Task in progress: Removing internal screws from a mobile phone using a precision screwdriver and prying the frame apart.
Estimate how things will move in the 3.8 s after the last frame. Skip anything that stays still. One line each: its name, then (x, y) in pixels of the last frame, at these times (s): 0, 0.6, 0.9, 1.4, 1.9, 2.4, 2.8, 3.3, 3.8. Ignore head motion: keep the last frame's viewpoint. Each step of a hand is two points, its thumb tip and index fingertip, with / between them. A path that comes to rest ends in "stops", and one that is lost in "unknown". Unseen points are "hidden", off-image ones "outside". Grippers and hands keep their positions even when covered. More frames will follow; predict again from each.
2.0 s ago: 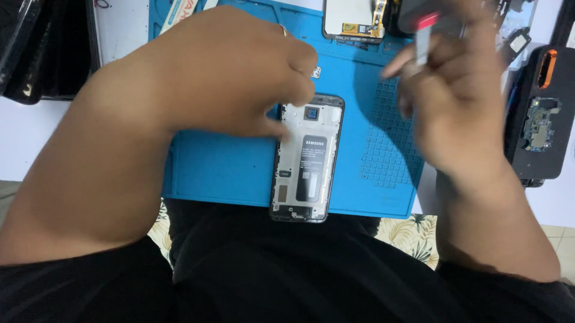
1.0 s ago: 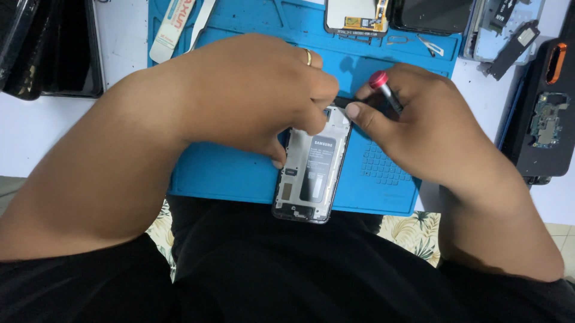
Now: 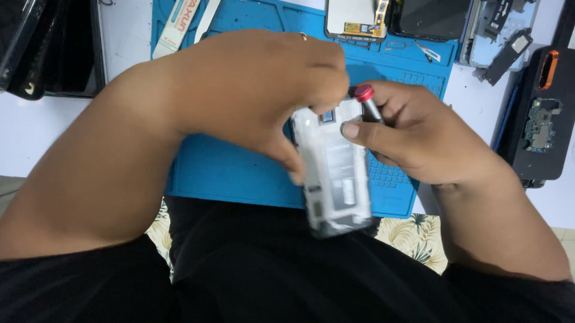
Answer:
opened Samsung phone: (332, 167) (357, 135) (355, 134) (350, 137) stops
red-capped precision screwdriver: (373, 109) (408, 96) (406, 95) (465, 43) (455, 72) (403, 93) (397, 96) (392, 99) (389, 99)
left hand: (293, 184)/(302, 108) (321, 97)/(341, 70) (309, 107)/(315, 98) (298, 118)/(286, 112) (298, 115)/(279, 112) (302, 114)/(302, 111) (307, 105)/(296, 110) (303, 105)/(295, 111) (290, 102)/(301, 109)
right hand: (347, 128)/(340, 124) (373, 119)/(369, 110) (362, 117)/(367, 112) (438, 34)/(423, 57) (438, 68)/(428, 49) (383, 99)/(422, 45) (378, 101)/(406, 52) (376, 101)/(400, 62) (376, 102)/(398, 64)

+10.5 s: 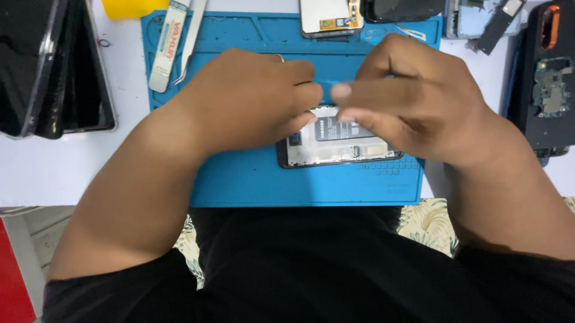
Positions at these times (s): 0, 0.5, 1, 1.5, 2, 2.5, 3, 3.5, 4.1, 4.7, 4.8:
red-capped precision screwdriver: hidden (362, 94) (364, 91) (366, 88) (368, 85) (403, 31) (404, 31) (402, 34) (401, 34) (403, 32) (405, 31)
left hand: (306, 117)/(290, 105) (307, 117)/(289, 105) (309, 117)/(293, 104) (309, 117)/(293, 104) (311, 118)/(297, 103) (291, 96)/(307, 115) (322, 95)/(322, 110) (317, 92)/(320, 112) (324, 91)/(325, 101) (286, 54)/(290, 52) (287, 56)/(288, 54)
right hand: (347, 111)/(340, 96) (360, 104)/(345, 74) (366, 101)/(335, 112) (370, 98)/(336, 110) (371, 91)/(371, 36) (418, 14)/outside (416, 16)/outside (411, 19)/outside (411, 19)/outside (408, 18)/outside (408, 18)/outside

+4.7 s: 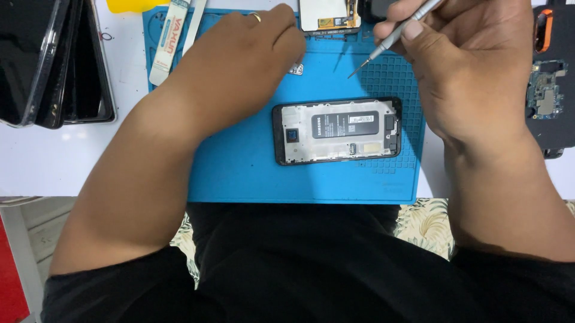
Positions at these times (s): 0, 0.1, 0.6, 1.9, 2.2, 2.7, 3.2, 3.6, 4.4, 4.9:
opened Samsung phone: (337, 131) (337, 131) (337, 131) (343, 132) (328, 132) (309, 131) stops
red-capped precision screwdriver: (400, 31) (402, 30) (424, 20) (452, 46) (445, 54) (402, 79) (383, 83) (378, 86) hidden hidden
left hand: (286, 52)/(290, 50) (287, 55)/(288, 53) (290, 79)/(303, 58) (322, 172)/(336, 115) (308, 167)/(334, 111) (295, 165)/(338, 104) (291, 165)/(319, 115) (293, 164)/(319, 114) (288, 160)/(317, 111) (287, 157)/(313, 116)
right hand: (405, 18)/outside (405, 17)/outside (402, 28)/outside (432, 56)/outside (429, 66)/outside (395, 90)/(440, 27) (377, 99)/(412, 40) (371, 97)/(401, 44) (355, 82)/(323, 94) (354, 82)/(326, 97)

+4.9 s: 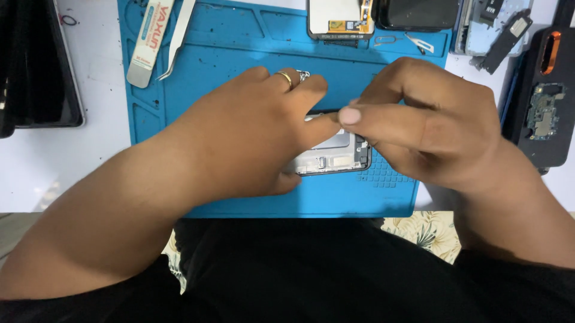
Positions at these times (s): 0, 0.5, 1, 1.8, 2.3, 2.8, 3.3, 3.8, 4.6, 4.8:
red-capped precision screwdriver: hidden hidden (386, 112) (387, 139) (386, 139) (431, 108) (490, 60) stops
left hand: (287, 168)/(318, 126) (288, 175)/(322, 124) (289, 177)/(323, 123) (299, 180)/(322, 123) (322, 140)/(322, 114) (332, 117)/(332, 111) (333, 103)/(332, 119) (354, 100)/(346, 114) (325, 84)/(338, 106) (327, 101)/(343, 113)
right hand: (372, 96)/(347, 117) (388, 103)/(369, 109) (394, 111)/(389, 99) (374, 150)/(374, 147) (376, 135)/(368, 152) (421, 111)/(494, 78) (460, 68)/outside (457, 70)/outside (456, 71)/outside (455, 73)/outside

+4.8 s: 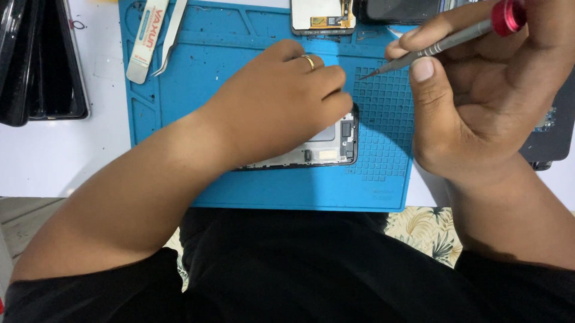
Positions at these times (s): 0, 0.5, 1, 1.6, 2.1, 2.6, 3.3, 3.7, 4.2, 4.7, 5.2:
opened Samsung phone: (292, 136) (292, 136) (292, 136) (292, 136) (292, 136) (292, 136) (295, 137) (280, 137) (280, 138) (277, 138) (274, 138)
red-capped precision screwdriver: (445, 45) (444, 45) (438, 48) (430, 50) (431, 53) (430, 56) (427, 46) (408, 56) (392, 73) (381, 83) (380, 87)
left hand: (313, 95)/(327, 106) (297, 91)/(312, 106) (302, 79)/(314, 87) (247, 57)/(282, 54) (242, 60)/(279, 55) (254, 62)/(279, 74) (299, 171)/(313, 124) (287, 170)/(326, 111) (287, 173)/(322, 93) (310, 115)/(315, 111) (306, 89)/(320, 96)
right hand: (422, 60)/outside (419, 54)/outside (423, 53)/outside (414, 58)/(467, 6) (413, 60)/outside (412, 60)/outside (406, 52)/outside (393, 69)/outside (378, 87)/(422, 17) (373, 97)/(401, 37) (372, 98)/(401, 43)

